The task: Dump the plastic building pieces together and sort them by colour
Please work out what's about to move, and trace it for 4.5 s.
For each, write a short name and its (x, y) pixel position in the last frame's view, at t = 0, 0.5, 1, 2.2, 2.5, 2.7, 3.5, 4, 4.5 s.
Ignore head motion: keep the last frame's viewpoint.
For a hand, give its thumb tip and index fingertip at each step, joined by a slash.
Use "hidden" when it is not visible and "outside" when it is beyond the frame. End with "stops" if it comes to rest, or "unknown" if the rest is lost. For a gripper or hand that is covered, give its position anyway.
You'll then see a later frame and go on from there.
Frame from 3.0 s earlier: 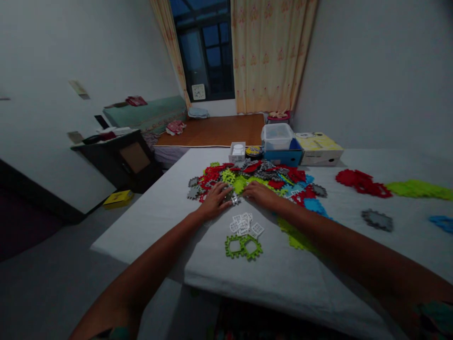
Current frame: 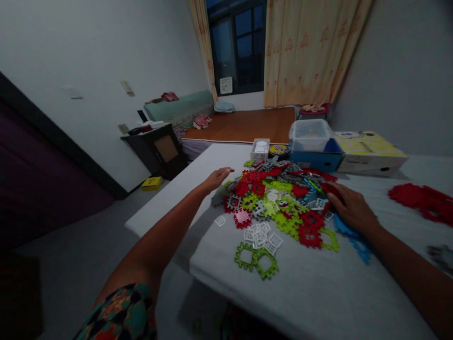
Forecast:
bunch of white window pieces: (262, 235) (262, 235) (262, 235) (262, 235) (262, 235) (287, 253) (277, 254) (255, 241) (252, 232)
left hand: (237, 168)/(241, 171) (234, 178)/(239, 176) (228, 227)/(232, 222) (251, 235)/(256, 234) (251, 233)/(256, 231) (267, 239)/(272, 232) (281, 282)/(300, 276) (265, 253)/(274, 257) (254, 202)/(256, 202)

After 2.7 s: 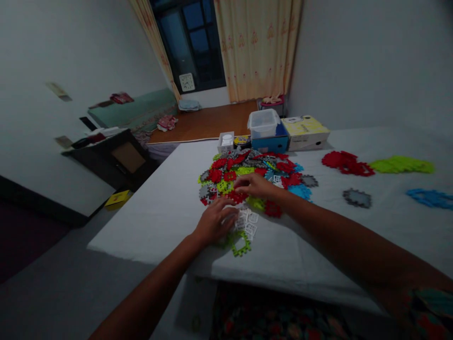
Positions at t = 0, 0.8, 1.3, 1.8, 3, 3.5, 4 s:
bunch of white window pieces: (246, 222) (242, 228) (225, 223) (223, 217) stops
grey frame piece with white window: hidden hidden hidden hidden (284, 162) (407, 156) (353, 187)
left hand: (236, 219)/(240, 212) (247, 248)/(261, 238) (233, 229)/(241, 230) (223, 190)/(225, 190) (225, 179)/(228, 176) (224, 180)/(225, 177) (224, 181)/(225, 178)
right hand: (238, 190)/(234, 189) (274, 169)/(270, 167) (253, 175)/(249, 174) (242, 188)/(232, 176) (289, 157)/(290, 159) (413, 149)/(414, 153) (347, 188)/(344, 183)

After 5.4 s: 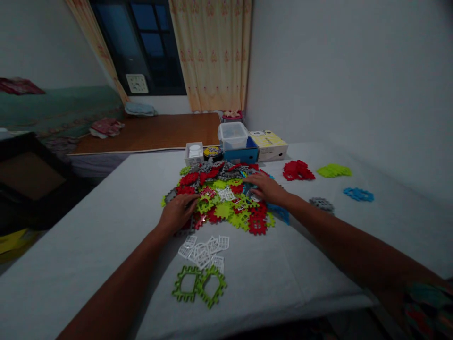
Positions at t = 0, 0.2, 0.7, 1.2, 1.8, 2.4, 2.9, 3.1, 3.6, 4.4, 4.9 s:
blue toothed plate piece: hidden (250, 189) (251, 188) (263, 185) (370, 181) (369, 185) (369, 190) stops
grey toothed frame piece: (279, 189) (279, 189) (279, 189) (279, 189) (279, 189) (279, 189) (278, 190) (282, 191) (323, 200) stops
left hand: (197, 202)/(201, 198) (197, 203)/(201, 198) (195, 201)/(198, 197) (195, 201)/(198, 197) (194, 201)/(195, 198) (196, 200)/(196, 197) (196, 202)/(198, 198) (196, 202)/(198, 199) (197, 202)/(198, 199) (192, 199)/(196, 196) (175, 201)/(178, 197)
right hand: (252, 190)/(243, 184) (250, 193)/(247, 189) (257, 182)/(256, 182) (269, 181)/(268, 180) (372, 183)/(371, 181) (345, 186)/(345, 181) (274, 192)/(268, 185) (278, 197)/(274, 186) (322, 193)/(324, 194) (260, 196)/(254, 192) (238, 201)/(233, 200)

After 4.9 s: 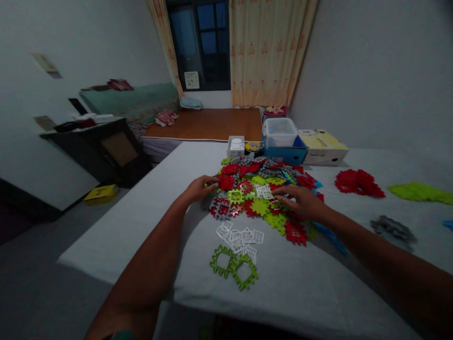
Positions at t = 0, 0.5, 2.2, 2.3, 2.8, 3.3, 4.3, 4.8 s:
red toothed piece: hidden (240, 185) (366, 176) (359, 174) (363, 177) hidden hidden hidden
grey toothed plate piece: (212, 186) (209, 188) (220, 195) (220, 193) (236, 196) (312, 194) (391, 225) (391, 225)
left hand: (217, 185)/(219, 182) (212, 192)/(217, 183) (218, 197)/(220, 190) (219, 194)/(219, 189) (231, 196)/(233, 191) (220, 182)/(222, 181) (231, 205)/(234, 196) (221, 191)/(226, 186)
right hand: (279, 198)/(272, 196) (250, 189)/(243, 188) (372, 174)/(373, 176) (369, 173)/(370, 172) (257, 192)/(252, 188) (317, 190)/(312, 187) (281, 197)/(276, 195) (248, 184)/(246, 182)

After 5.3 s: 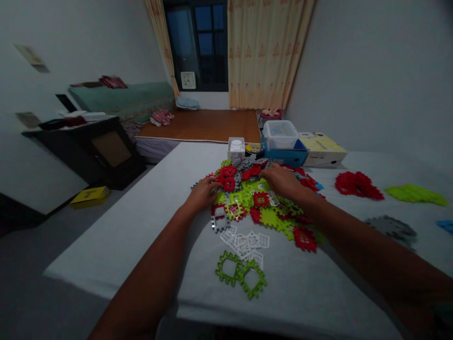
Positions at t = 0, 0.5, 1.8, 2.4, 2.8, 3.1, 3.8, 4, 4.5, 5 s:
green triangle piece: hidden hidden (273, 216) (253, 245) stops
green triangle piece: hidden hidden hidden (289, 181) (301, 180) (331, 174) (423, 193) (419, 188) (422, 197) (422, 197)
left hand: (215, 193)/(222, 187) (216, 189)/(223, 181) (231, 197)/(236, 198) (234, 199)/(239, 199) (233, 198)/(237, 197) (232, 198)/(234, 196) (230, 197)/(232, 194) (231, 196)/(234, 195) (230, 196)/(238, 197) (246, 230)/(251, 228)
right hand: (267, 179)/(261, 180) (249, 184)/(238, 177) (281, 221)/(273, 216) (292, 184)/(290, 178) (306, 180)/(305, 177) (342, 172)/(341, 170) (440, 193)/(441, 197) (412, 187)/(408, 184) (284, 212)/(273, 209) (271, 241)/(256, 241)

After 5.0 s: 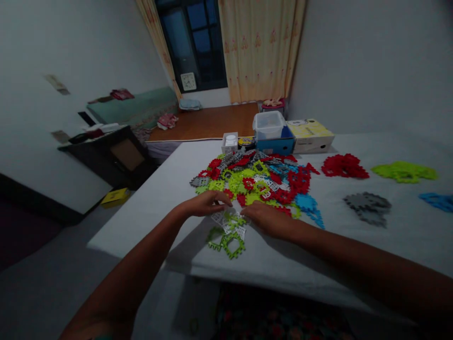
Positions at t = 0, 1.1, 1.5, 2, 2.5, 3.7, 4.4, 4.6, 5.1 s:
green square frame piece: (217, 238) (217, 238) (217, 238) (217, 238) hidden hidden (200, 261) hidden hidden
green pentagon frame piece: (234, 245) (234, 245) (234, 245) (234, 245) (234, 245) hidden (217, 267) (189, 277) hidden
bunch of white window pieces: (230, 222) (230, 222) (230, 222) (230, 222) (230, 222) (230, 222) (220, 246) (201, 264) (193, 260)
green triangle piece: (234, 223) (234, 223) (234, 223) (234, 223) (234, 223) (234, 223) (216, 246) hidden hidden
lime green toothed frame piece: hidden (258, 162) (287, 163) (346, 163) (411, 163) (398, 168) (385, 169) stops
grey square frame piece: (210, 206) (210, 206) (211, 203) (212, 204) (210, 179) (374, 194) (349, 196) stops
left hand: (228, 210)/(234, 209) (242, 207)/(241, 212) (213, 199)/(217, 199) (211, 213)/(211, 199) (209, 194)/(211, 181) (341, 200)/(347, 194) (225, 262)/(234, 251) (193, 292)/(206, 285) (203, 252)/(210, 249)
right hand: (251, 218)/(240, 219) (261, 170)/(259, 159) (287, 158)/(285, 155) unknown

